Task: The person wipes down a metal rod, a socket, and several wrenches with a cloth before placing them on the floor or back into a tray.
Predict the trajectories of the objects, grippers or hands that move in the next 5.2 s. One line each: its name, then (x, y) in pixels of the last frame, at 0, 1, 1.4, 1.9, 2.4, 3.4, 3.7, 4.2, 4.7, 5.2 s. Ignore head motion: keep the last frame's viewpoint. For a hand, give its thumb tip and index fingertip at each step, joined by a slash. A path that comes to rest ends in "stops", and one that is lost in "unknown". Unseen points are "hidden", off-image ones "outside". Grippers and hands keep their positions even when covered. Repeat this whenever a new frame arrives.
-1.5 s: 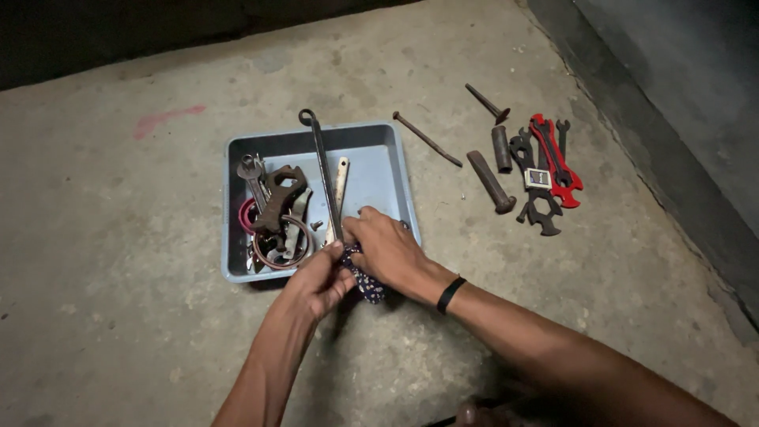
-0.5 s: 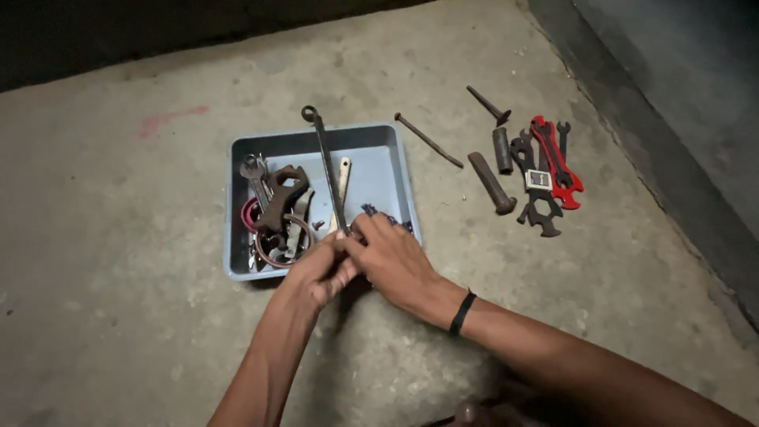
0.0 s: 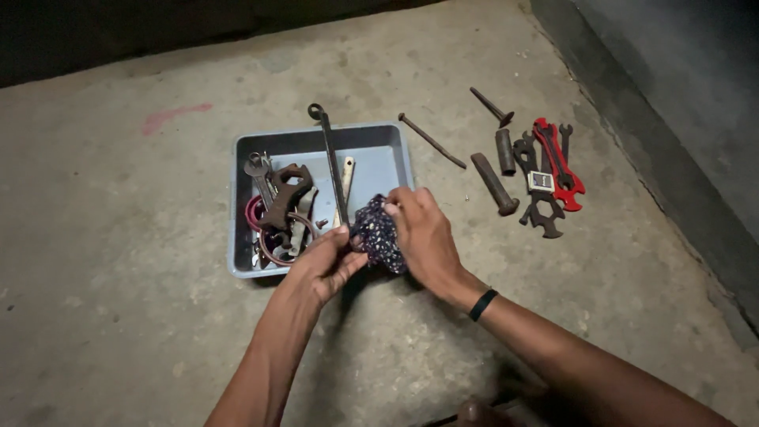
dark floral cloth: (378, 234) (376, 208) (378, 210) (378, 207) (379, 204) (378, 209) (379, 206) (375, 207) stops
left hand: (345, 228)/(351, 231) (348, 229)/(358, 229) (352, 250)/(357, 237) (354, 242)/(361, 238) (361, 235)/(356, 235) (357, 242)/(342, 243) (364, 250)/(361, 224) (364, 244)/(356, 232) (353, 231)/(349, 226) (343, 215)/(340, 219)
right hand: (387, 210)/(388, 200) (370, 240)/(375, 223) (371, 241)/(385, 223) (356, 235)/(369, 221) (365, 232)/(377, 214) (362, 240)/(390, 211) (364, 240)/(389, 213) (356, 235)/(388, 204) (350, 232)/(389, 201) (355, 229)/(387, 193)

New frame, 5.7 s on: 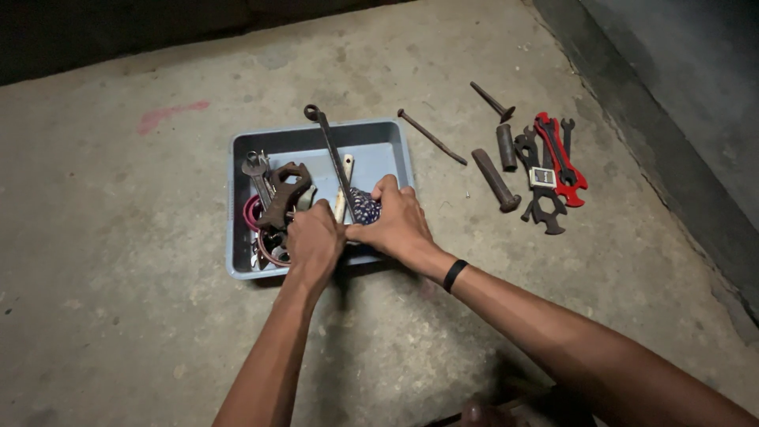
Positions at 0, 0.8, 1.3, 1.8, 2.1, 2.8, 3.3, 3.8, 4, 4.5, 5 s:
left hand: (341, 221)/(328, 216) (319, 208)/(322, 212) (353, 244)/(344, 207) (370, 246)/(356, 221) (369, 249)/(354, 222) (360, 237)/(360, 210) (359, 234)/(352, 219) (353, 235)/(348, 223) (355, 235)/(349, 221) (332, 233)/(328, 218) (360, 250)/(358, 208)
right hand: (349, 231)/(380, 194) (348, 233)/(378, 195) (362, 225)/(389, 186) (361, 229)/(390, 191) (358, 236)/(387, 195) (363, 234)/(379, 194) (354, 224)/(382, 191) (351, 219)/(386, 186) (350, 220)/(386, 186) (363, 213)/(394, 175) (374, 214)/(398, 174)

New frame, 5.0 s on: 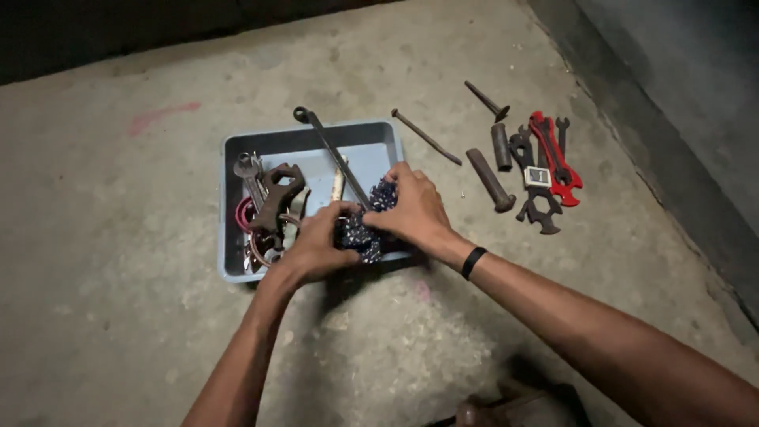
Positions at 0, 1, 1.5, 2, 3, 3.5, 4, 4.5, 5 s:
long offset ring wrench: (346, 173) (338, 175) (298, 175) (267, 188) (316, 187) (363, 221) stops
dark floral cloth: (366, 223) (334, 209) (330, 210) (318, 201) (350, 174) (342, 174) (344, 178) (346, 180) (356, 182)
left hand: (354, 252)/(351, 211) (310, 192)/(325, 196) (318, 179)/(336, 190) (271, 169)/(301, 168) (311, 156)/(321, 146) (324, 151)/(341, 142) (311, 154)/(322, 143) (325, 156)/(332, 139) (323, 155)/(327, 141)
right hand: (368, 216)/(391, 176) (353, 234)/(352, 223) (353, 243)/(334, 223) (362, 215)/(361, 193) (356, 151)/(366, 141) (339, 151)/(348, 128) (353, 156)/(347, 128) (348, 161)/(340, 141) (353, 155)/(342, 139)

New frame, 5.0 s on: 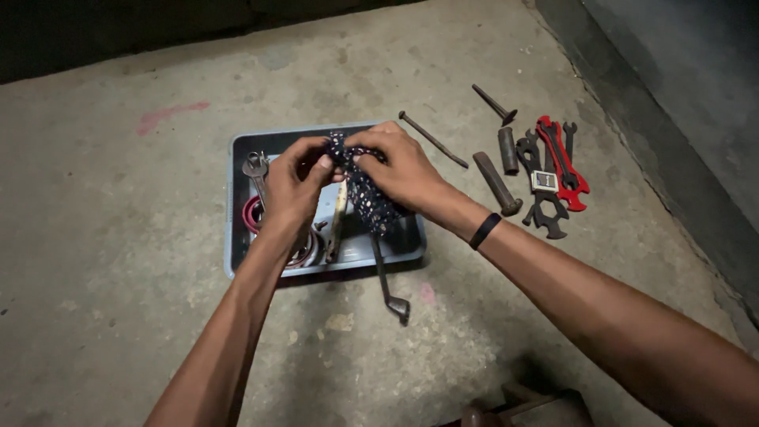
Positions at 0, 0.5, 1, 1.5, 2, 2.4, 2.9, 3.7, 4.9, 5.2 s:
long offset ring wrench: (371, 228) (371, 231) (374, 230) (373, 233) (376, 233) (376, 229) (371, 226) (381, 250) (379, 254) (377, 256)
dark floral cloth: (362, 185) (359, 188) (364, 192) (360, 195) (360, 197) (358, 193) (346, 164) (370, 213) (367, 218) (364, 220)
left hand: (329, 157)/(334, 143) (327, 161)/(330, 145) (331, 163)/(339, 158) (333, 146)/(345, 146) (329, 134)/(338, 145) (326, 132)/(336, 139) (286, 113)/(296, 113) (352, 128)/(345, 132) (319, 113)/(312, 129) (306, 114)/(298, 130)
right hand: (359, 158)/(349, 142) (351, 158)/(346, 144) (344, 159)/(339, 133) (341, 167)/(339, 137) (323, 155)/(348, 139) (331, 145)/(349, 127) (320, 153)/(334, 128) (340, 175)/(357, 143) (331, 188)/(343, 157) (323, 187)/(340, 162)

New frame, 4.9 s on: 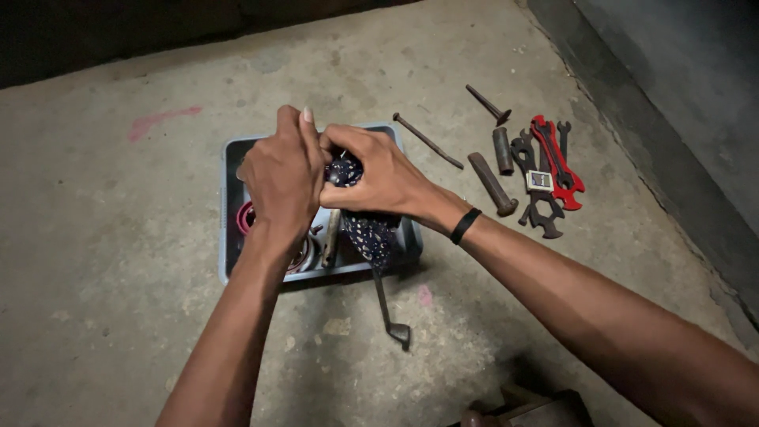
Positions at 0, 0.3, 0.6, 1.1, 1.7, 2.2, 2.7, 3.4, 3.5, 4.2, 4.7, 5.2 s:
left hand: (311, 113)/(304, 129) (298, 114)/(291, 130) (295, 110)/(286, 129) (301, 109)/(289, 123) (297, 112)/(291, 123) (278, 115)/(278, 120) (325, 156)/(338, 165) (322, 180)/(324, 183) (322, 177)/(322, 181) (329, 158)/(331, 169) (328, 158)/(327, 170) (323, 160)/(322, 171)

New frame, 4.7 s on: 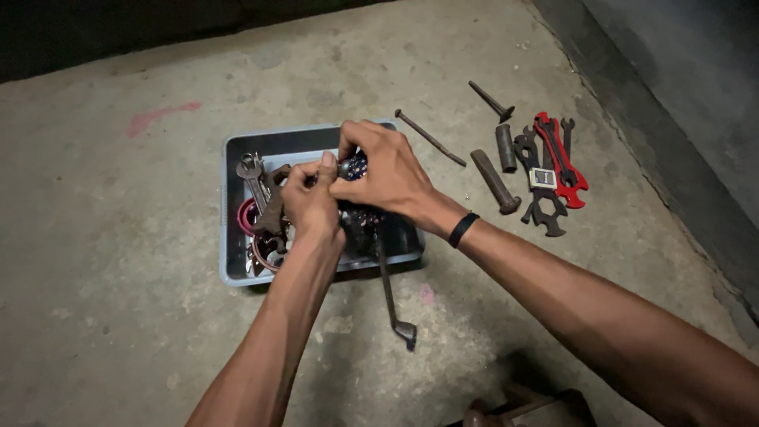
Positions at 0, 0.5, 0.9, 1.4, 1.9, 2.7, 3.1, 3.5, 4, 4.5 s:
left hand: (328, 156)/(327, 168) (324, 158)/(322, 169) (326, 158)/(322, 161) (334, 178)/(331, 171) (337, 174)/(347, 166) (322, 171)/(329, 164) (324, 172)/(333, 161) (332, 183)/(331, 166) (321, 157)/(332, 160) (291, 161)/(308, 159)
right hand: (334, 181)/(349, 152) (333, 181)/(347, 149) (347, 184)/(348, 151) (348, 193)/(349, 163) (341, 189)/(343, 159) (342, 188)/(339, 170) (346, 175)/(344, 151) (330, 191)/(343, 157) (334, 186)/(346, 153) (336, 172)/(352, 151)

